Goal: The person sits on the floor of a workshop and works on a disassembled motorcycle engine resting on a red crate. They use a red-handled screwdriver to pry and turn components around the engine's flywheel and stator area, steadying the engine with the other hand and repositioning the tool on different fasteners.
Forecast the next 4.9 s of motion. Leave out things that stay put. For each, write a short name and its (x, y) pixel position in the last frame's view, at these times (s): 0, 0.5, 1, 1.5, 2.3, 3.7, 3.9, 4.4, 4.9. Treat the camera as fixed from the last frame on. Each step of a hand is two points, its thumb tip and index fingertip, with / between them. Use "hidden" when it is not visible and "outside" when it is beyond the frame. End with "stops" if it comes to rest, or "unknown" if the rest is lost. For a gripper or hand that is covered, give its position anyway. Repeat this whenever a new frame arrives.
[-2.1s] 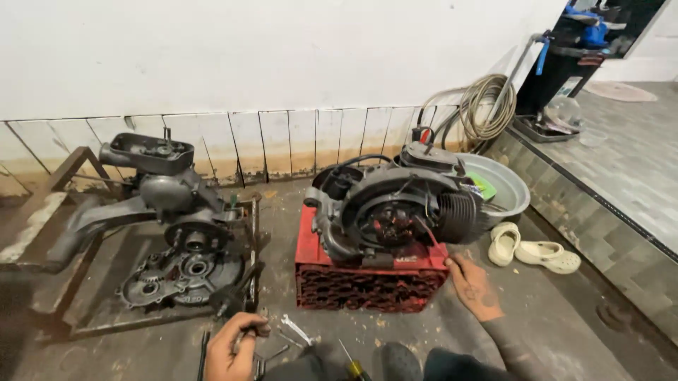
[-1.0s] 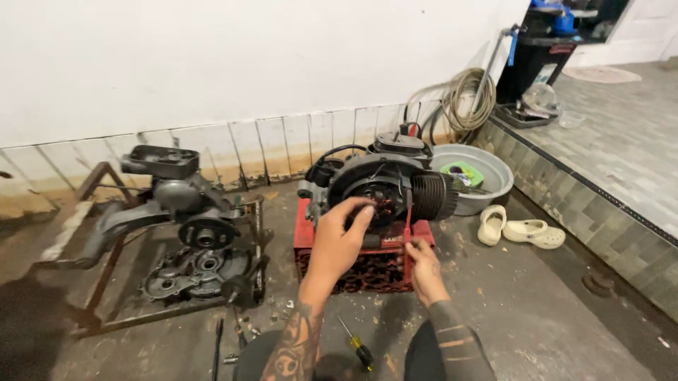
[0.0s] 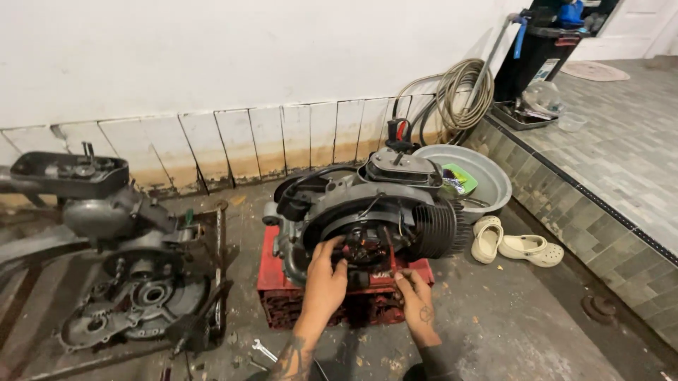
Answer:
left hand: (342, 265)/(341, 239) (335, 268)/(330, 240) (346, 271)/(339, 243) (348, 273)/(339, 241) (360, 280)/(344, 243) (368, 293)/(346, 251) (359, 280)/(336, 249) (352, 283)/(334, 252) (352, 282)/(335, 253)

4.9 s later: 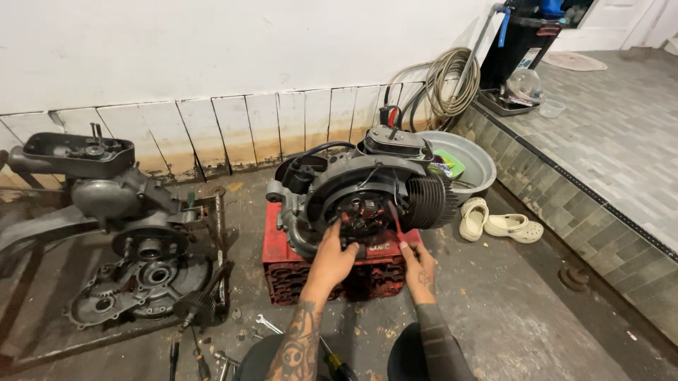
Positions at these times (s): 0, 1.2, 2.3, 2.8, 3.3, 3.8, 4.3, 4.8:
left hand: (357, 244)/(340, 220) (361, 247)/(343, 218) (363, 249)/(346, 220) (363, 251)/(346, 220) (363, 251)/(347, 219) (364, 255)/(347, 221) stops

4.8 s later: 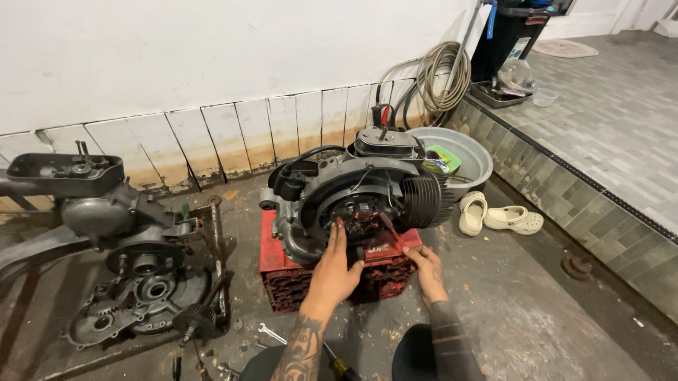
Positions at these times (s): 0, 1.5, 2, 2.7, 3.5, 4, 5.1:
left hand: (361, 264)/(341, 226) (360, 242)/(347, 214) (358, 239)/(349, 209) (348, 220)/(347, 210) (344, 222)/(346, 217) (344, 223)/(346, 218) (345, 244)/(335, 240)

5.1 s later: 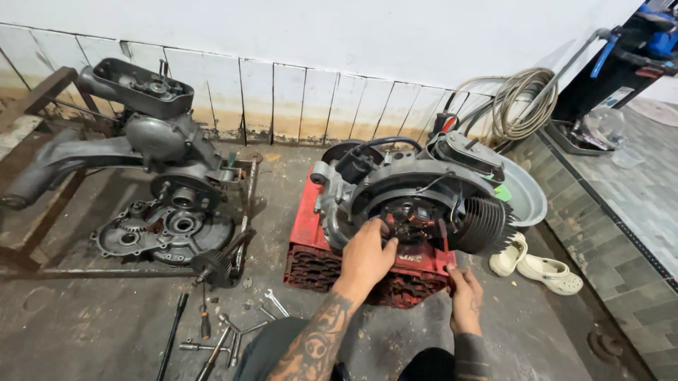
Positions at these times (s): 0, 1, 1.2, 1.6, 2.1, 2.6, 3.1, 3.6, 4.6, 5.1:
red-handled tool: (446, 247) (408, 245) (406, 243) (418, 248) (408, 243) (410, 259) (416, 250) (418, 259) (411, 250) (423, 263)
left hand: (392, 242)/(383, 234) (381, 240)/(379, 209) (381, 241)/(383, 210) (390, 242)/(391, 211) (386, 241)/(390, 208) (387, 240)/(390, 210) (385, 238)/(389, 213) (385, 240)/(390, 212) (377, 236)/(383, 216) (378, 244)/(380, 225)
right hand: (453, 269)/(448, 274) (421, 264)/(427, 262) (418, 263)/(420, 266) (431, 268)/(429, 272) (416, 269)/(413, 272) (425, 283)/(419, 283) (429, 277)/(422, 279) (435, 285)/(432, 284) (425, 277)/(419, 278) (443, 283)/(441, 292)

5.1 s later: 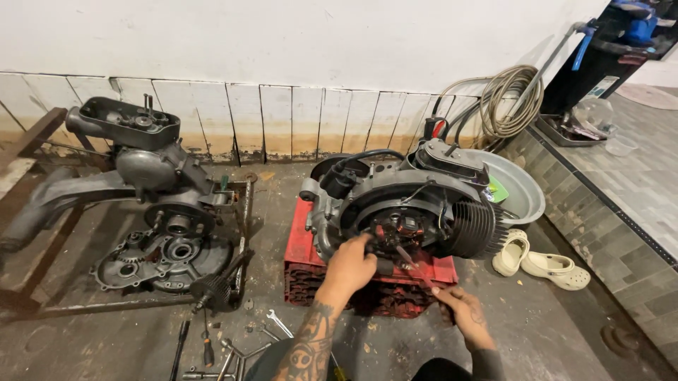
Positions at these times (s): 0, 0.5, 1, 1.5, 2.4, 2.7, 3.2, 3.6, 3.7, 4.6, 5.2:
red-handled tool: (417, 272) (444, 262) (442, 275) (412, 284) (404, 270) (413, 264) (408, 266) (404, 269) (399, 270) (400, 262) (417, 261)
left hand: (367, 258)/(369, 238) (393, 273)/(394, 254) (388, 253)/(395, 222) (398, 274)/(397, 227) (367, 270)/(366, 246) (374, 267)/(372, 245) (374, 260)/(370, 242) (376, 257)/(373, 240) (377, 256)/(374, 239) (372, 261)/(367, 245) (371, 263)/(365, 248)
right hand: (439, 291)/(438, 300) (456, 286)/(449, 291) (460, 292)/(456, 307) (433, 303)/(433, 316) (418, 296)/(414, 295) (425, 293)/(426, 287) (410, 281)/(412, 274) (411, 279)/(407, 281) (406, 279)/(399, 282) (406, 278)/(399, 284) (430, 284)/(432, 280)

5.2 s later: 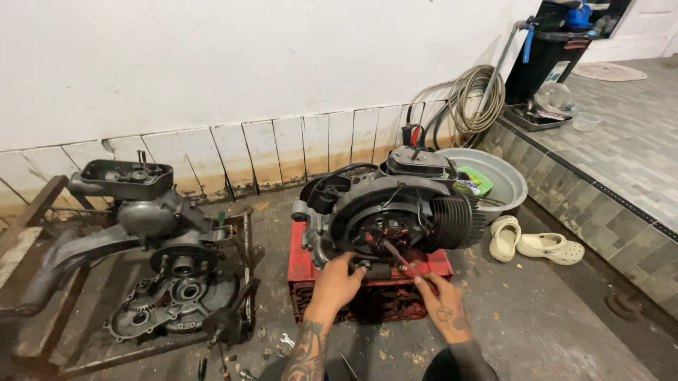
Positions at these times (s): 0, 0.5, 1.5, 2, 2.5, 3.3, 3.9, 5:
red-handled tool: (404, 261) (406, 268) (416, 280) (415, 282) stops
left hand: (360, 271)/(353, 258) (365, 278)/(358, 264) (391, 294)/(376, 249) (393, 294)/(377, 254) (395, 288)/(377, 252) (392, 287)/(378, 251) (380, 278)/(373, 245) (385, 274)/(386, 257)
right hand: (419, 282)/(421, 277) (422, 289)/(422, 286) (433, 296)/(430, 303) stops

